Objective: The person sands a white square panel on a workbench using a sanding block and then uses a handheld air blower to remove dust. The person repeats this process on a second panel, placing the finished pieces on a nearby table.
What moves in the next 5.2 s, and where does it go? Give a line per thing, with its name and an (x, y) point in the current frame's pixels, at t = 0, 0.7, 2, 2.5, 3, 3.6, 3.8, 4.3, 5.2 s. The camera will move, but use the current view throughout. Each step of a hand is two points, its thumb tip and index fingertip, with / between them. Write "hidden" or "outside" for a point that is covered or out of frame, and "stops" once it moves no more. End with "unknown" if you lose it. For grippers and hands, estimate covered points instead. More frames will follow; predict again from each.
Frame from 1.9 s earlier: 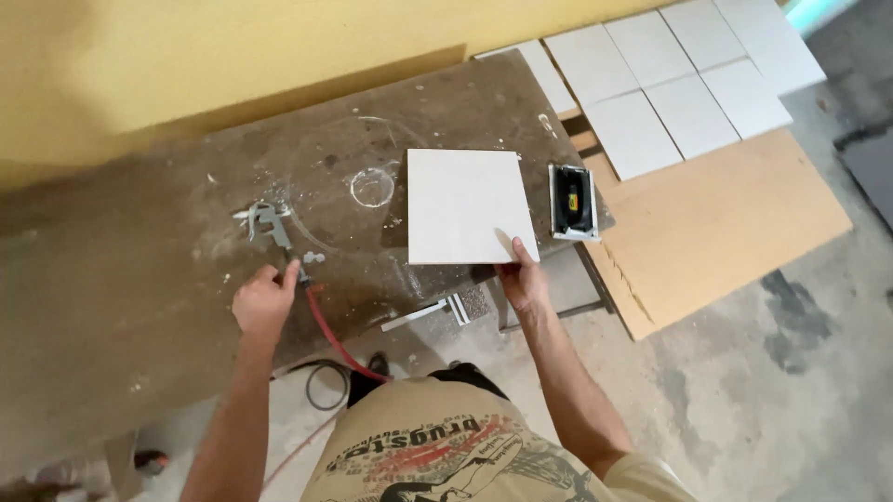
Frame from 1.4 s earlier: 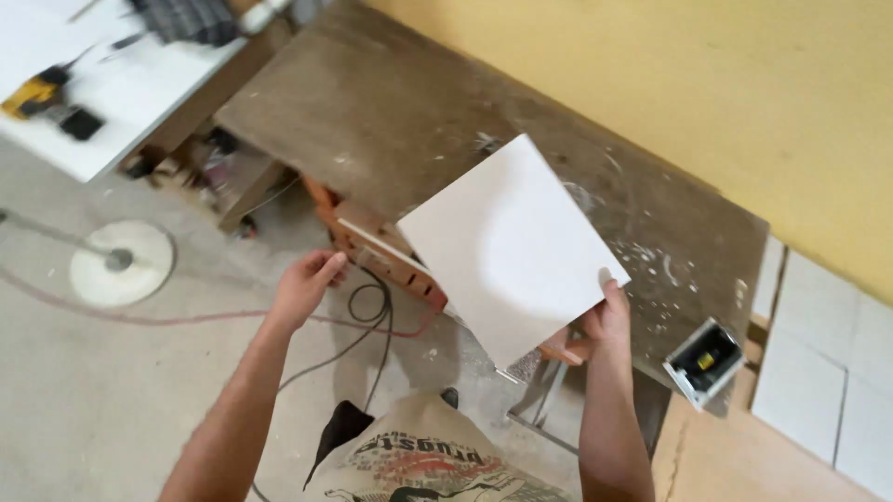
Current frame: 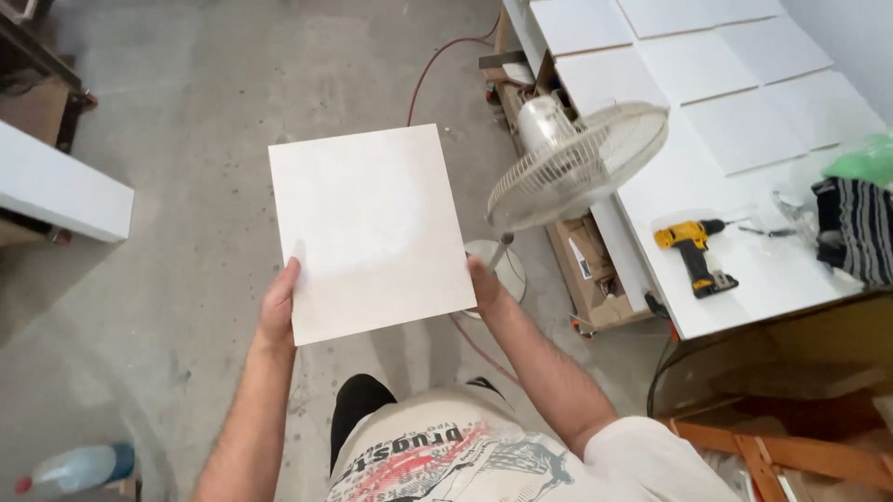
white square panel: (371, 231) outside (663, 126) (656, 130) (656, 130) hidden hidden hidden hidden
left hand: (293, 258)/(326, 248) outside outside (536, 14)/(529, 29) (330, 142)/(345, 175) outside outside outside outside
right hand: (460, 260)/(425, 244) outside (640, 120)/(634, 132) (543, 85)/(540, 82) (382, 188)/(404, 195) outside outside outside outside

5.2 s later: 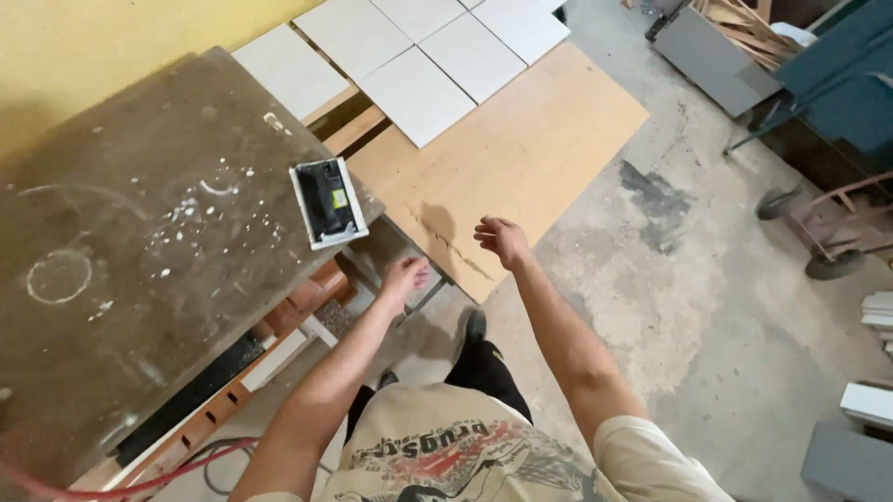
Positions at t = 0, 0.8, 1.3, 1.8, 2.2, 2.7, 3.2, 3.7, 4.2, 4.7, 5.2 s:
white square panel: (417, 96) (408, 116) (456, 110) (353, 266) (251, 313) (192, 273) (175, 282) (169, 273) stops
black sanding block: (328, 202) (328, 202) (328, 202) (328, 202) (328, 202) (328, 202) (328, 202) (278, 266) (213, 220) (222, 215) (185, 232)
left hand: (426, 259)/(426, 263) (414, 147)/(413, 158) (472, 145)/(456, 151) (364, 348)/(367, 347) (241, 379)/(218, 396) (148, 320)/(142, 345) (133, 307)/(100, 274) (136, 305)/(118, 263) (140, 306)/(121, 263) (142, 305)/(125, 264) (134, 296)/(111, 261)
right hand: (486, 217)/(484, 219) (456, 112)/(454, 125) (507, 113)/(503, 106) (446, 297)/(423, 278) (315, 351)/(308, 349) (222, 322)/(223, 318) (301, 278)/(309, 284) (268, 272)/(292, 259) (196, 214)/(202, 182) (209, 215)/(216, 184) (160, 226)/(166, 194)

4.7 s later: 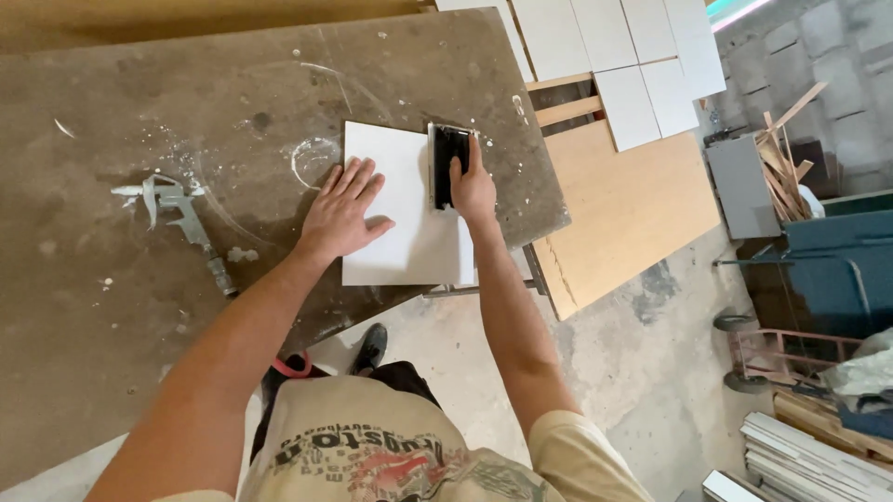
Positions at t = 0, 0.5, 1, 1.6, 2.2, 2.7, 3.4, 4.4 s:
black sanding block: (452, 167) (423, 169) (401, 160) (440, 192) (452, 217) (460, 218) (404, 250) (414, 265)
left hand: (393, 226)/(382, 180) (386, 214)/(379, 174) (367, 201)/(364, 166) stops
right hand: (457, 168)/(474, 144) (423, 161)/(439, 135) (404, 152)/(421, 123) (434, 189)/(452, 162) (451, 213)/(470, 188) (464, 216)/(480, 188) (404, 249)/(420, 218) (415, 274)/(402, 252)

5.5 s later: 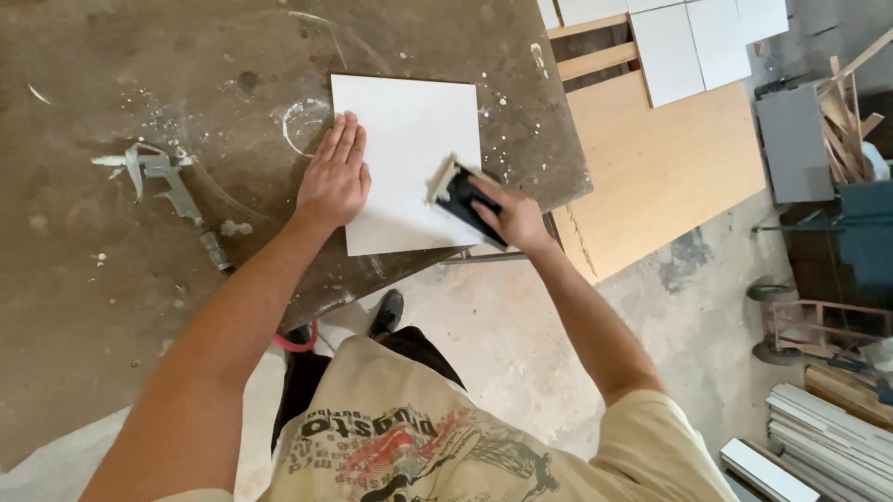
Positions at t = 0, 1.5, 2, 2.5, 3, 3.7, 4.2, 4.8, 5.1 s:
black sanding block: (473, 204) (438, 93) (413, 162) (394, 171) (462, 96) (521, 100) (495, 190) (465, 128) (439, 224)
right hand: (473, 206)/(471, 182) (440, 78)/(447, 54) (421, 152)/(434, 137) (397, 158)/(415, 143) (465, 62)/(476, 65) (522, 72)/(528, 87) (512, 167)/(503, 171) (472, 107)/(483, 115) (443, 214)/(457, 210)

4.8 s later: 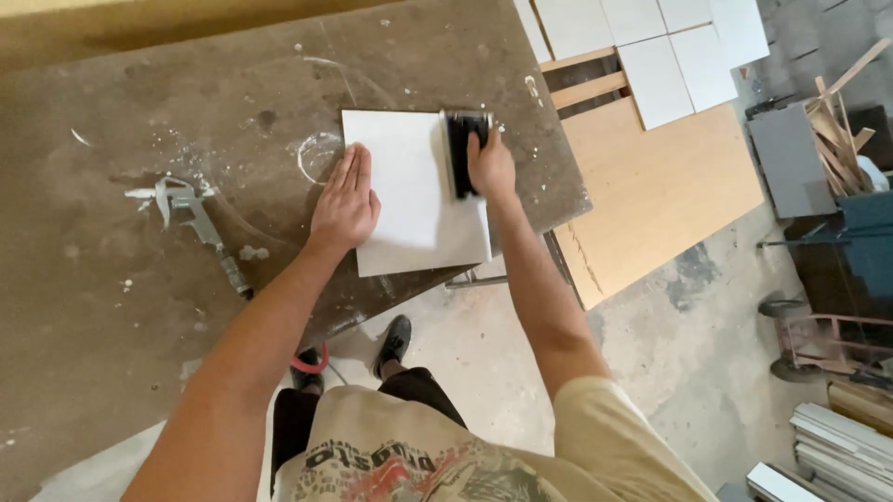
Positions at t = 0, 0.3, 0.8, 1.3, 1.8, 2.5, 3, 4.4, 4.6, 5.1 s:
white square panel: (416, 191) (416, 191) (416, 191) (415, 189) (411, 212) (431, 206) stops
black sanding block: (467, 153) (446, 244) (421, 254) (544, 189) (549, 197) (549, 197) (549, 197) (456, 253) (449, 159) (460, 164)
left hand: (371, 192)/(366, 152) (368, 190)/(363, 147) (368, 190)/(361, 149) (374, 171)/(367, 133) (414, 150)/(391, 131) (409, 271)/(431, 287) (358, 226)/(356, 224) (407, 200)/(385, 162) stops
right hand: (473, 134)/(483, 141) (449, 234)/(462, 230) (423, 247)/(438, 241) (552, 209)/(559, 215) (460, 275)/(453, 270) (410, 138)/(401, 118) (457, 234)/(472, 206) (454, 248)/(468, 232) (451, 157)/(464, 148) (463, 149)/(476, 141)

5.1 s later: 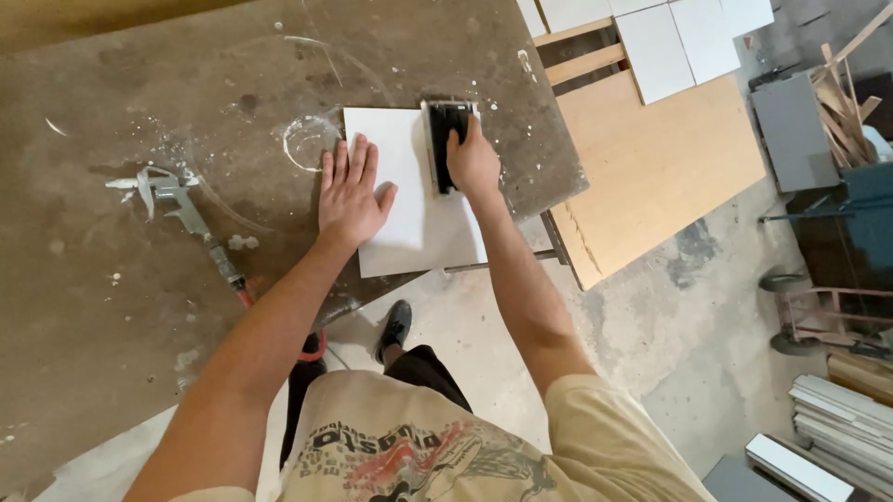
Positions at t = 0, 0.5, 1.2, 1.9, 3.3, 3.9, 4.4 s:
black sanding block: (451, 146) (467, 145) (475, 231) (465, 148) (432, 130) (394, 131) (478, 210)
right hand: (454, 132)/(467, 122) (470, 133)/(484, 123) (478, 224)/(491, 214) (469, 136)/(482, 119) (435, 116)/(447, 106) (399, 118)/(410, 105) (482, 201)/(492, 193)

